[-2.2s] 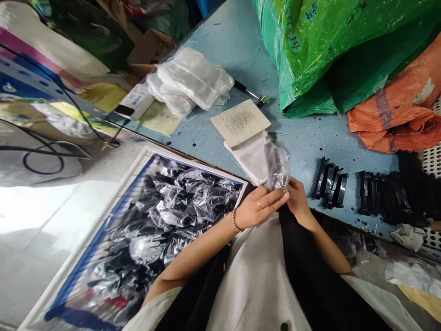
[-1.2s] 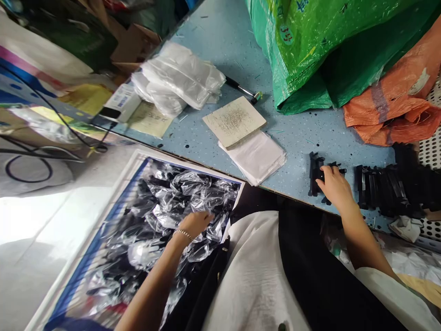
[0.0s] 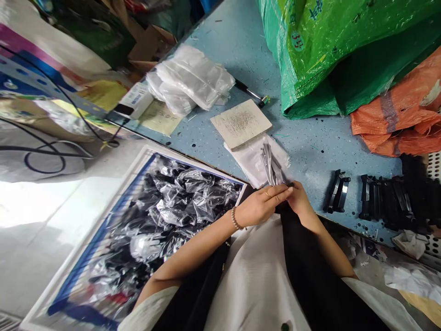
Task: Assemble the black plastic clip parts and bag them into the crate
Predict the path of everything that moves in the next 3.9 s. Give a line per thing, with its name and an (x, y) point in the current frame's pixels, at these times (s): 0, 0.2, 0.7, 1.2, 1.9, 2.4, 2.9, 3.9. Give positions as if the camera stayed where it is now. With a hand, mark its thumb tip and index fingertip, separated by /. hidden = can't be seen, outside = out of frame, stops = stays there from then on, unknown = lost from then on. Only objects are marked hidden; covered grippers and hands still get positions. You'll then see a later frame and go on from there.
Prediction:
small clear plastic bag: (271, 164) (267, 167) (232, 209) (210, 235) hidden hidden hidden hidden
black plastic clip pair: (338, 191) (338, 191) (338, 191) (338, 194) (283, 181) (287, 176) (260, 187) (281, 181)
left hand: (277, 205)/(296, 194) (276, 209)/(278, 199) unknown
right hand: (278, 184)/(277, 189) (274, 189)/(273, 193) (316, 186)/(313, 178) (333, 200)/(339, 202) (282, 187)/(277, 192) (285, 183)/(281, 184) (278, 185)/(277, 182) (282, 179)/(276, 185)

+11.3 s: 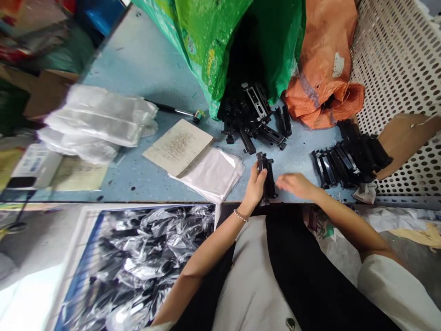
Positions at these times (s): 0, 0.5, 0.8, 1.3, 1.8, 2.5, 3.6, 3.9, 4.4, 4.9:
black plastic clip: (266, 177) (272, 174) (276, 171) (284, 166) (284, 166) (284, 166) (284, 166) (284, 166) (284, 166) hidden
black plastic clip: hidden (278, 147) (274, 167) (257, 165) (261, 176) hidden hidden hidden hidden hidden
black plastic clip: (283, 120) (283, 120) (283, 120) (283, 120) (286, 118) (259, 170) (262, 178) hidden hidden hidden
black plastic clip: (247, 140) (247, 140) (247, 140) (247, 140) (247, 140) (247, 140) (244, 134) (241, 161) (243, 171) (248, 177)
left hand: (267, 169)/(265, 163) (272, 156)/(270, 147) (276, 159)/(278, 152) (253, 157)/(256, 155) (257, 173)/(253, 160) (264, 167)/(262, 170) (248, 166)/(244, 157) (233, 150)/(243, 148) (245, 159)/(249, 161) (248, 168)/(242, 162)
right hand: (274, 178)/(277, 183) (286, 152)/(282, 156) (285, 154)/(286, 155) (258, 194)/(266, 192) (287, 122)/(289, 120) (267, 159)/(269, 165) (245, 145)/(250, 144) (258, 162)/(260, 174) (254, 168)/(258, 177) (247, 149)/(252, 149)

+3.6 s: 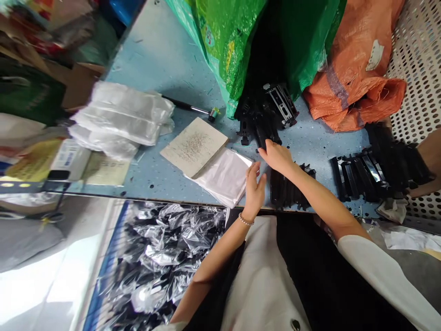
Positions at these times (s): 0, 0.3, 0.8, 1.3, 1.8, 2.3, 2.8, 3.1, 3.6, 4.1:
black plastic clip: (260, 137) (258, 169) (259, 182) (263, 183) hidden hidden hidden hidden hidden hidden
black plastic clip: hidden (269, 132) (269, 132) (269, 132) (266, 175) (261, 186) (248, 183) (256, 195) (285, 177) (268, 178)
left hand: (264, 174)/(260, 163) (251, 160)/(261, 156) (265, 172)/(267, 170) (264, 176)/(257, 168) (265, 164)/(269, 159) (265, 173)/(267, 177) (251, 171)/(247, 169) (265, 179)/(266, 180) (243, 199)/(242, 188) (235, 180)/(235, 182)
right hand: (262, 150)/(266, 148) (276, 172)/(277, 185) (273, 182)/(275, 188) (265, 157)/(269, 155) (283, 174)/(277, 171) (274, 166)/(274, 181) (281, 188)/(277, 178) (291, 187)/(281, 174) (296, 190)/(293, 187) (276, 191)/(275, 195)

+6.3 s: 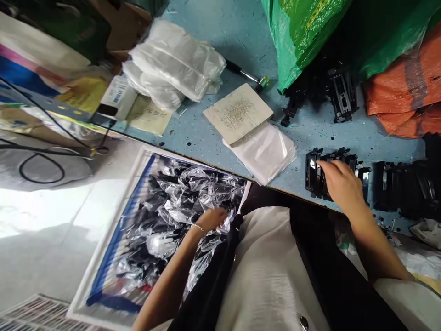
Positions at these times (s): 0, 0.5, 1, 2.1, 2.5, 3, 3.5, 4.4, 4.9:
black plastic clip pair: (315, 172) (312, 157) (282, 168) hidden hidden hidden hidden hidden hidden
small clear plastic bag: (266, 153) (271, 151) (271, 146) (233, 210) hidden hidden hidden hidden hidden
black plastic clip pair: hidden hidden (330, 175) (314, 174) (314, 162) (311, 157) (298, 163) (282, 161) (227, 220)
small clear plastic bag: hidden hidden hidden (265, 153) (273, 150) (272, 152) (269, 151) (272, 146) (226, 221)
right hand: (321, 170)/(311, 166) (321, 172)/(317, 169) (292, 185)/(282, 182) (328, 169)/(321, 163) (318, 175)/(315, 172) (310, 178)/(306, 179) (306, 179)/(303, 178) (285, 172)/(284, 175) (328, 177)/(322, 170)

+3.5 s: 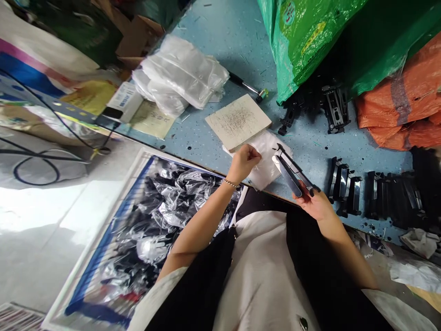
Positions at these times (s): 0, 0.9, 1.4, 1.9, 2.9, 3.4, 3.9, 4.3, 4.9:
black plastic clip pair: (293, 171) (278, 168) (222, 225) hidden hidden hidden hidden hidden hidden
small clear plastic bag: (267, 158) (269, 154) (221, 226) (228, 218) hidden hidden hidden hidden hidden
black plastic clip pair: (337, 182) (337, 182) (337, 182) (335, 184) (291, 182) (291, 183) (273, 178) (205, 231) hidden
small clear plastic bag: hidden hidden (263, 159) (263, 159) (267, 157) (266, 157) (273, 164) (209, 230) (213, 223)
left hand: (260, 160)/(256, 156) (265, 175)/(281, 160) (222, 232)/(224, 229) (244, 202)/(242, 206) (263, 164)/(263, 160) (256, 167)/(266, 156) (280, 205)/(297, 187) (210, 231)/(206, 236) (223, 221)/(220, 216)
right hand: (300, 186)/(298, 186) (281, 179)/(280, 182) (321, 186)/(317, 178) (334, 192)/(339, 181) (293, 192)/(289, 192) (291, 193)/(285, 193) (280, 189)/(280, 189) (284, 187)/(281, 183) (287, 194)/(284, 189)

